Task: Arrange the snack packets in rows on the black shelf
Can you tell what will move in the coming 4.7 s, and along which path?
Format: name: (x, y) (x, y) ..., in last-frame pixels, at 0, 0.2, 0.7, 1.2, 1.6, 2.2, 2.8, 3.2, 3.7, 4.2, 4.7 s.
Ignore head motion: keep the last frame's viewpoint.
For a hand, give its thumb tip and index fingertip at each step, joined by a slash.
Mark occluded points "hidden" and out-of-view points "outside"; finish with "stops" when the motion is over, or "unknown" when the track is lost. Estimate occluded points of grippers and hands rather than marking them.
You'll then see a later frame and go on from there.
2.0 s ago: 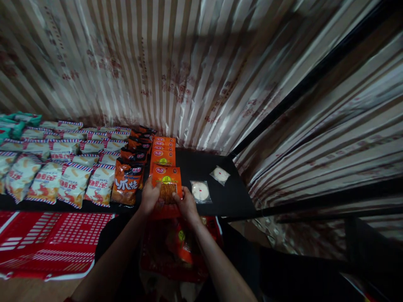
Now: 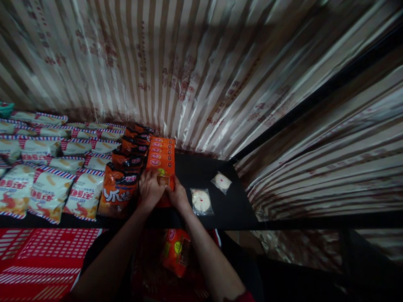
left hand: (160, 179)/(160, 173) (162, 178)/(161, 172) (167, 178)/(168, 170) (167, 179)/(168, 173) (167, 179)/(168, 173) (167, 179)/(168, 172) (167, 180)/(168, 172) (170, 182)/(169, 171) (171, 182)/(169, 171) (169, 184)/(168, 169) (167, 178)/(169, 171)
right hand: (166, 186)/(174, 175) (167, 186)/(174, 175) (169, 184)/(173, 174) (170, 186)/(172, 175) (171, 189)/(174, 178) (172, 187)/(174, 178) (175, 173)/(173, 166) (175, 172)/(173, 165) (174, 170)/(172, 163) (165, 165)/(162, 160) (143, 169)/(143, 165)

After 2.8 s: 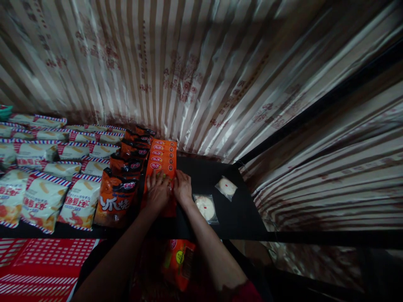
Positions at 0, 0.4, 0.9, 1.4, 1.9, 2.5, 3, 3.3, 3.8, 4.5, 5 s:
right hand: (176, 178)/(174, 171) (176, 177)/(175, 170) (175, 175)/(173, 167) (166, 170)/(162, 164) (143, 175)/(143, 169) (179, 175)/(178, 170) (176, 175)/(176, 170) (175, 176)/(175, 170) (178, 170)/(177, 165) (170, 169)/(168, 162) (147, 171)/(146, 166)

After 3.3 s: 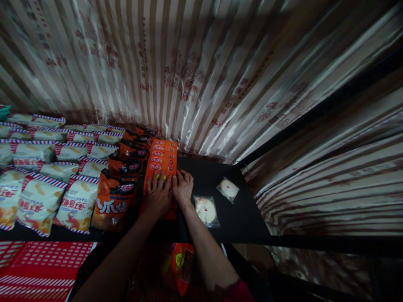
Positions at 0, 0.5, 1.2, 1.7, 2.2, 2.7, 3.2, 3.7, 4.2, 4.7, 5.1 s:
right hand: (175, 177)/(176, 171) (178, 171)/(177, 166) (171, 170)/(168, 162) (146, 171)/(145, 167) (174, 170)/(170, 165) (161, 164)/(158, 157) (150, 160)/(152, 153) (155, 157)/(154, 149) (179, 176)/(175, 170) (178, 186)/(172, 178) (178, 183)/(175, 171)

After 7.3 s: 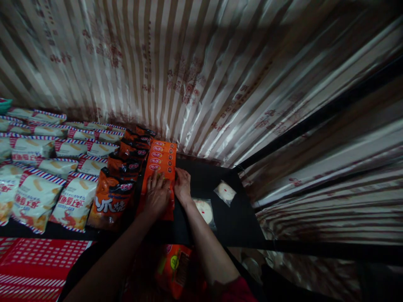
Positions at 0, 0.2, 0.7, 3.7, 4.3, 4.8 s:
orange snack packet with yellow corner label: (174, 268) (174, 268) (174, 268) (172, 283) (175, 285) (169, 286)
left hand: (169, 190)/(170, 181) (169, 189)/(171, 180) (175, 206)/(181, 193) (164, 285)/(170, 277) (158, 272)/(167, 271) (152, 269)/(159, 259)
right hand: (179, 179)/(174, 169) (181, 180)/(176, 169) (181, 197)/(176, 185) (178, 271)/(184, 252) (182, 272)/(183, 267) (178, 283)/(175, 290)

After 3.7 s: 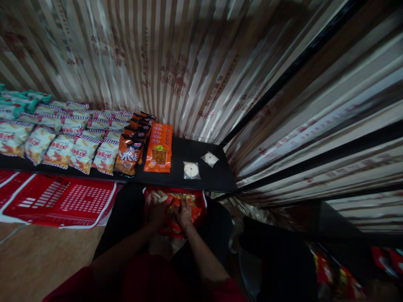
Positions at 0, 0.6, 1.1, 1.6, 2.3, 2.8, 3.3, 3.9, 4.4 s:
orange snack packet with yellow corner label: (173, 214) (174, 211) (169, 208) (168, 206) (165, 205) (167, 201) (168, 197) stops
left hand: (167, 211)/(170, 208) (162, 201)/(168, 202) (158, 198)/(162, 194) (157, 192)/(155, 186) (155, 191)/(154, 188) (160, 191)/(159, 191) stops
right hand: (176, 210)/(181, 200) (179, 206)/(179, 206) (175, 206)/(174, 213) unknown

